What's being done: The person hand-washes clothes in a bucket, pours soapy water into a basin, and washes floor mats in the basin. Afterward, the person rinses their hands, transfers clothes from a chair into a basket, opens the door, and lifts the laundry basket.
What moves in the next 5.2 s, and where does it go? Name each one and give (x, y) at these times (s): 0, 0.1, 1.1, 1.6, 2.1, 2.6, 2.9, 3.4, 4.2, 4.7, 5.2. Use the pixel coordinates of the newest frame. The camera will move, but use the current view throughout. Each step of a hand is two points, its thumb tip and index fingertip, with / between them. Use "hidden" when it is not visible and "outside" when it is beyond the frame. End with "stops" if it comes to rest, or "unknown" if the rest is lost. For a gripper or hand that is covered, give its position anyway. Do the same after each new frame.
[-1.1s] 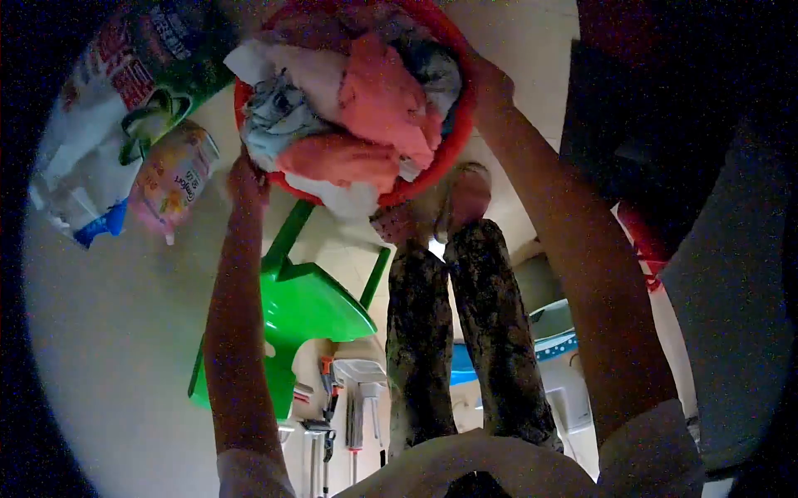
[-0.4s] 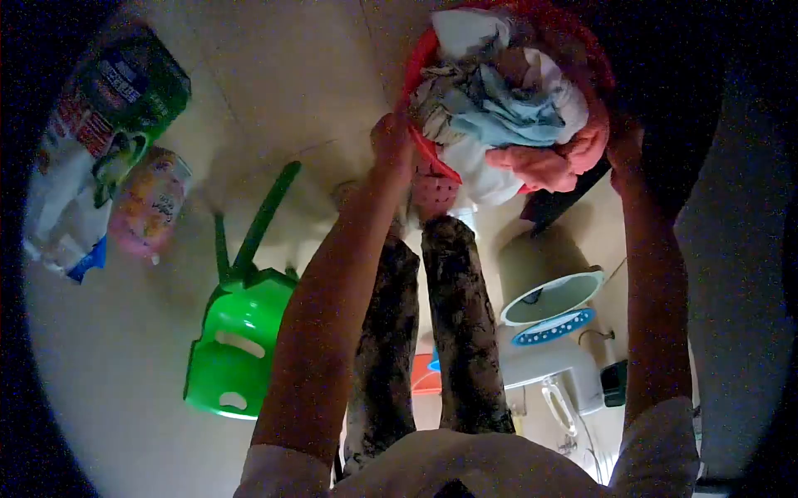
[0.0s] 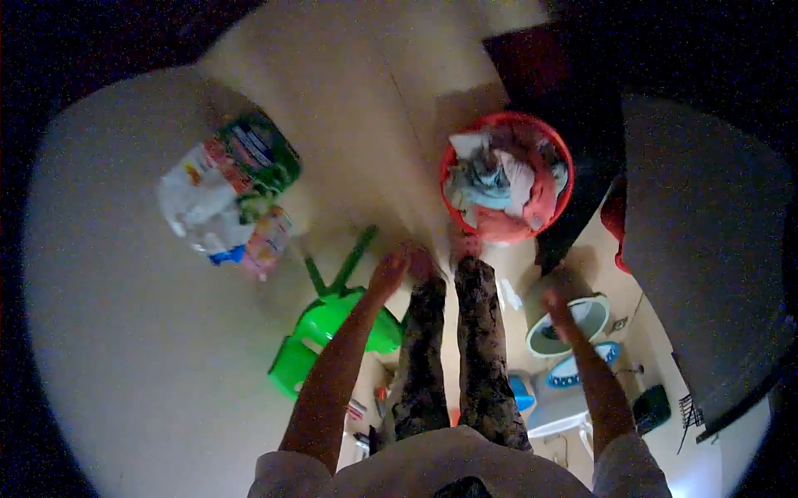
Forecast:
left hand: (404, 273)/(401, 258) (388, 292)/(382, 277) unknown
right hand: (542, 299)/(541, 296) (531, 348)/(532, 344) (513, 341)/(507, 330) (502, 326)/(496, 315) (500, 322)/(489, 317) (491, 308)/(491, 315) (499, 306)/(496, 311) (503, 305)/(493, 299) (537, 342)/(529, 330) (543, 343)/(532, 333) (548, 336)/(545, 321)

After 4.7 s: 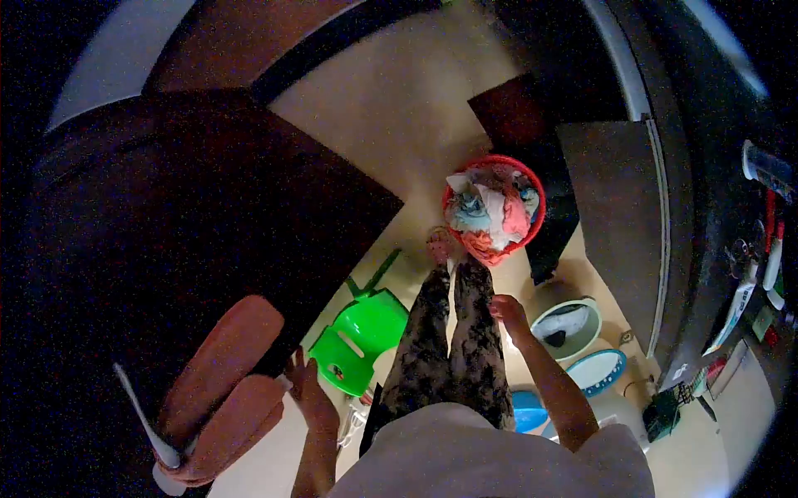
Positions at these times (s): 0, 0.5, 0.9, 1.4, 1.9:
left hand: (309, 365)/(281, 349) (288, 387)/(278, 380) (283, 387)/(270, 381) (409, 365)/(397, 346) (420, 256)/(419, 247)
right hand: (499, 302)/(493, 298) (509, 304)/(508, 295) (517, 306)/(515, 299) (490, 354)/(494, 338) (557, 292)/(561, 279)

